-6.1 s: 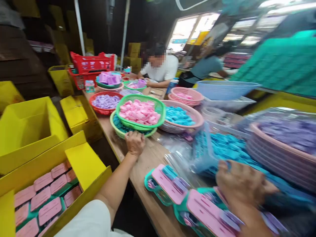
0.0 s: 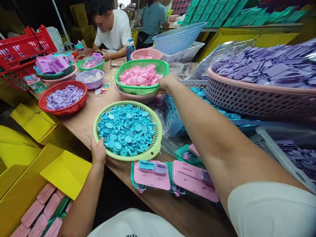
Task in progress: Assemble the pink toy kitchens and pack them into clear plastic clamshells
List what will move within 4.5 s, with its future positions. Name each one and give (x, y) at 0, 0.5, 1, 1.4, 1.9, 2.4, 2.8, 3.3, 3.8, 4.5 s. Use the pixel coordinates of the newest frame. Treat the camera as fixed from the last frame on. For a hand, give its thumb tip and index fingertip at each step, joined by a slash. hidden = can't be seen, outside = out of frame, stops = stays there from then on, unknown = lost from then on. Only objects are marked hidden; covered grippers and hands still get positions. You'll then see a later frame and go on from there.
pale yellow basket of blue caps: (128, 130) (125, 126) (123, 125) (128, 126) stops
small blue oval insert: hidden hidden (172, 137) (167, 135) (136, 131) (115, 128) (133, 149) (163, 183) (163, 181) (164, 177)
left hand: (104, 137)/(99, 130) (102, 137)/(99, 131) (104, 132)/(98, 125) (158, 137)/(150, 124) (119, 123)/(118, 122) (114, 132)/(117, 123) (140, 149)/(138, 156) (156, 186)/(160, 180) (153, 195)/(159, 183) (129, 140)/(131, 140)
right hand: (159, 76)/(163, 73) (137, 131)/(133, 125) (174, 127)/(164, 132) (180, 132)/(160, 129) (137, 140)/(135, 137) (136, 145)/(136, 142) (153, 163)/(154, 161) (169, 186)/(159, 181) (171, 188)/(164, 187) (138, 139)/(136, 137)

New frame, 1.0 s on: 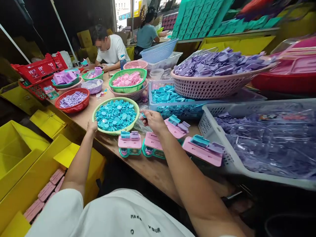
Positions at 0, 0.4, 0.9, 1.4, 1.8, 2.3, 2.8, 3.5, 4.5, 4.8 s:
pink-lidded teal toy box: (153, 145) (153, 145) (153, 145) (153, 145) (153, 145) (153, 145) (153, 145) (153, 145) (159, 140) (160, 141)
small blue oval insert: (144, 117) (136, 112) (120, 114) (108, 115) (119, 126) (137, 144) (138, 143) stops
left hand: (101, 119)/(97, 116) (127, 110)/(126, 107) (110, 110)/(109, 110) (106, 116)/(109, 111) (120, 120)/(119, 126) (131, 144)/(135, 143) (131, 153)/(137, 148) (119, 124)/(121, 125) (162, 144)/(163, 146) (163, 144)/(162, 147)
right hand: (140, 108)/(138, 113) (136, 105)/(131, 108) (123, 122)/(122, 121) (124, 128)/(125, 126) (126, 127)/(128, 127) (138, 143)/(133, 141) (139, 143)/(137, 145) (125, 123)/(124, 123) (170, 143)/(166, 141) (171, 142)/(167, 142)

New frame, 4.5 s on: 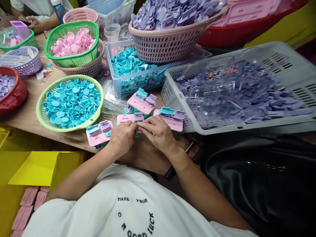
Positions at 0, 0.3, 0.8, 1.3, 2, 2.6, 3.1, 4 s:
left hand: (134, 128)/(135, 130) (134, 128)/(134, 130) (95, 114)/(101, 110) (88, 104)/(92, 104) (146, 104)/(141, 105) (133, 99)/(133, 100) (138, 99)/(139, 99) (140, 101)/(136, 100)
right hand: (141, 127)/(137, 124) (141, 125)/(138, 125) (103, 111)/(100, 112) (91, 104)/(91, 104) (147, 105)/(145, 105) (147, 104)/(148, 106) (150, 105)/(149, 109) (153, 104)/(152, 106)

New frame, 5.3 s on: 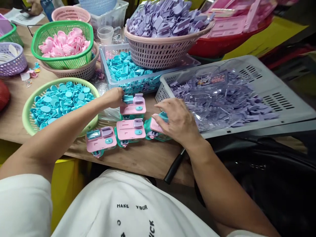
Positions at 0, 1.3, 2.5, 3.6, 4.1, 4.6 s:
pink-lidded teal toy box: (133, 107) (121, 104) stops
pink-lidded teal toy box: (161, 126) (149, 120) (150, 118) (152, 113) (153, 113) (153, 115)
round blue cap: hidden hidden hidden (151, 105) (158, 105) hidden
left hand: (124, 107)/(120, 105) (78, 127)/(80, 123) (62, 127)/(63, 127) (150, 110)/(157, 102) (157, 111)/(155, 107) (158, 108)/(162, 110)
right hand: (151, 115)/(151, 109) (126, 117)/(123, 117) (64, 127)/(64, 124) (162, 110)/(156, 112) (161, 111)/(159, 107) (166, 110)/(160, 108)

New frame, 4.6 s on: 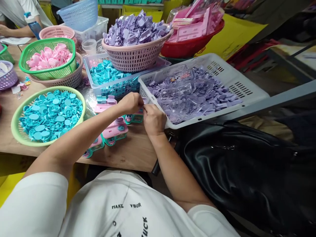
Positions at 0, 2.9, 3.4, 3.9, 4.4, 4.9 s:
pink-lidded teal toy box: (105, 105) (105, 105) (105, 105) (105, 105) (111, 110) (109, 111)
round blue cap: hidden hidden hidden (81, 97) (110, 108) (109, 110)
left hand: (138, 108)/(143, 108) (72, 118)/(75, 115) (71, 118)/(75, 115) (81, 120)/(82, 118) (106, 110)/(106, 110) (105, 113)/(112, 109)

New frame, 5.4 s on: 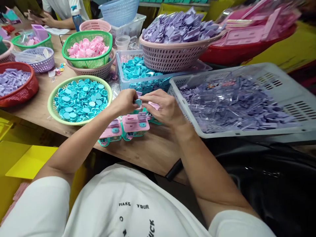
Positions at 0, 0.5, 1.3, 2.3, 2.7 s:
round blue cap: (138, 103) (150, 119) (142, 121) (140, 125) (140, 125)
left hand: (136, 106)/(138, 104) (141, 118)/(143, 119) (142, 128)/(145, 127) (113, 132)/(116, 129) (112, 133)/(116, 128)
right hand: (142, 105)/(137, 101) (152, 119)/(149, 120) (144, 126)/(143, 122) (119, 130)/(113, 129) (120, 130)/(114, 129)

